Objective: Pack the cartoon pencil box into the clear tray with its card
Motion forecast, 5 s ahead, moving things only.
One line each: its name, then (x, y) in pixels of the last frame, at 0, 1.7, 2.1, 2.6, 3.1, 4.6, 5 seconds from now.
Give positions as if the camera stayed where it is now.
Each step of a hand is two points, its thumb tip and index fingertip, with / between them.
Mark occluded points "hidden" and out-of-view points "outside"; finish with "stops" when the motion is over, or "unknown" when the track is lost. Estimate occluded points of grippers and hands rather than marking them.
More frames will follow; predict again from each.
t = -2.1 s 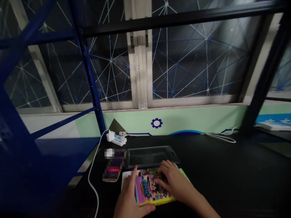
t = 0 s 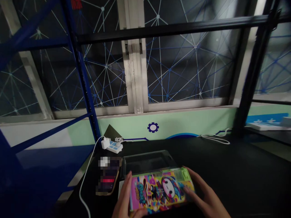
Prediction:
green cartoon pencil box: (161, 191) (149, 168) (150, 170) (148, 168) (149, 170) (151, 175) (154, 177)
colorful cartoon backing card: (121, 188) (203, 189) (220, 177) (206, 169) (208, 168) (207, 176) (219, 179)
left hand: (137, 205)/(130, 175) (149, 170)/(150, 163) (148, 173)/(150, 165) (149, 173)/(150, 165) (149, 174)/(150, 166) (152, 180)/(153, 171) (155, 182)/(157, 172)
right hand: (184, 186)/(181, 167) (223, 201)/(207, 183) (218, 192)/(203, 177) (205, 181)/(190, 172) (207, 182)/(193, 172) (207, 181)/(189, 171) (199, 185)/(182, 173)

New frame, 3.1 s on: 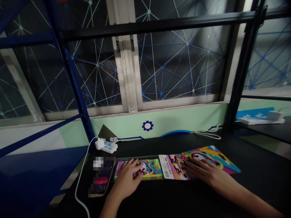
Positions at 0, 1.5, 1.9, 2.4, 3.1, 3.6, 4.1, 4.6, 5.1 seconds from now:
green cartoon pencil box: (143, 168) (145, 174) (147, 175) (147, 175) (129, 174) (138, 175) (143, 177) (149, 180) (155, 183)
colorful cartoon backing card: (198, 164) (197, 172) (208, 174) (204, 176) (184, 170) (180, 172) (154, 173) (159, 173) (160, 195)
clear plastic tray: (141, 168) (141, 168) (141, 168) (141, 168) (141, 168) (134, 173) (139, 177) (144, 182) (150, 187)
left hand: (142, 173)/(143, 165) (145, 178)/(146, 169) (148, 181)/(149, 170) (149, 180)/(150, 170) (146, 172)/(150, 168) (131, 191)/(130, 178) (122, 186)/(116, 174) (125, 185)/(127, 181) (120, 188)/(122, 198)
right hand: (198, 177)/(184, 169) (197, 176)/(181, 167) (190, 180)/(174, 170) (183, 180)/(167, 170) (164, 193)/(153, 168) (182, 189)/(179, 173) (170, 181)/(170, 166) (182, 172)/(182, 167) (179, 180)/(175, 172)

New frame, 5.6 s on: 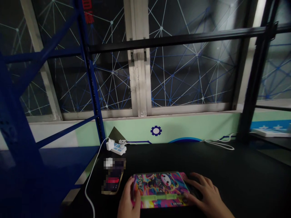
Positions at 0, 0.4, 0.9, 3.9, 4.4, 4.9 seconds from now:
green cartoon pencil box: (161, 187) (158, 181) (161, 185) (154, 168) (151, 167) (148, 167)
colorful cartoon backing card: (161, 202) (160, 175) (164, 178) hidden hidden (154, 175)
clear plastic tray: (161, 189) (159, 180) (162, 187) (152, 164) stops
left hand: (135, 189)/(134, 179) (135, 186)/(138, 181) (131, 189)/(126, 183) (147, 174)/(145, 166) unknown
right hand: (186, 192)/(183, 180) (182, 182)/(183, 177) (184, 192)/(183, 187) unknown

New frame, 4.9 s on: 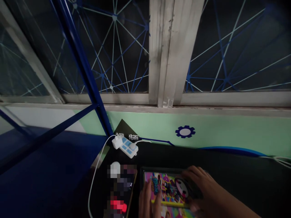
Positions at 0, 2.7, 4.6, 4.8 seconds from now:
green cartoon pencil box: (168, 190) outside (187, 195) (178, 182)
left hand: (160, 204)/(159, 189) outside/(152, 207) (156, 203)/(150, 183) (149, 190)/(146, 177)
right hand: (195, 205)/(181, 176) outside outside/(221, 187) (207, 204)/(204, 174)

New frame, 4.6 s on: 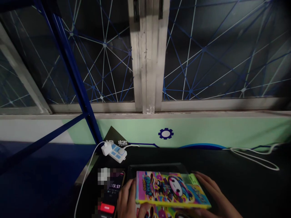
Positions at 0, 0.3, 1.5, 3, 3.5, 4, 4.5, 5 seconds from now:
green cartoon pencil box: (170, 190) (164, 181) (157, 184) (151, 197) (151, 198) hidden hidden hidden
colorful cartoon backing card: (168, 213) (168, 213) hidden hidden hidden (177, 210) outside outside
left hand: (142, 197)/(136, 181) (136, 189)/(133, 178) (164, 202)/(166, 181) (176, 217)/(170, 198) unknown
right hand: (198, 205)/(193, 176) (183, 192)/(182, 168) unknown

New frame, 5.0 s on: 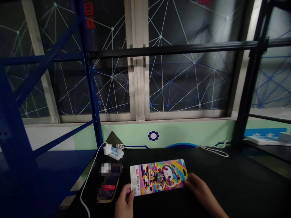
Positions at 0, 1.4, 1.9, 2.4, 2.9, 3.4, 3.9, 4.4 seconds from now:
colorful cartoon backing card: (159, 177) (159, 180) (160, 182) (162, 187) (161, 187) (163, 187) (162, 189) (157, 202)
clear plastic tray: hidden hidden hidden hidden hidden hidden (158, 179) (156, 186)
left hand: (135, 186)/(134, 185) (134, 190)/(133, 180) (130, 188)/(129, 180) (131, 186)/(127, 179) (134, 186)/(134, 185) (135, 190)/(135, 190) (131, 189)/(131, 188) (132, 191)/(131, 183)
right hand: (182, 179)/(190, 185) (186, 191)/(186, 177) (188, 191)/(186, 179) (192, 190)/(188, 181) (185, 180)/(182, 182) (189, 183)/(190, 187) (188, 187)/(188, 189) (181, 202)/(176, 180)

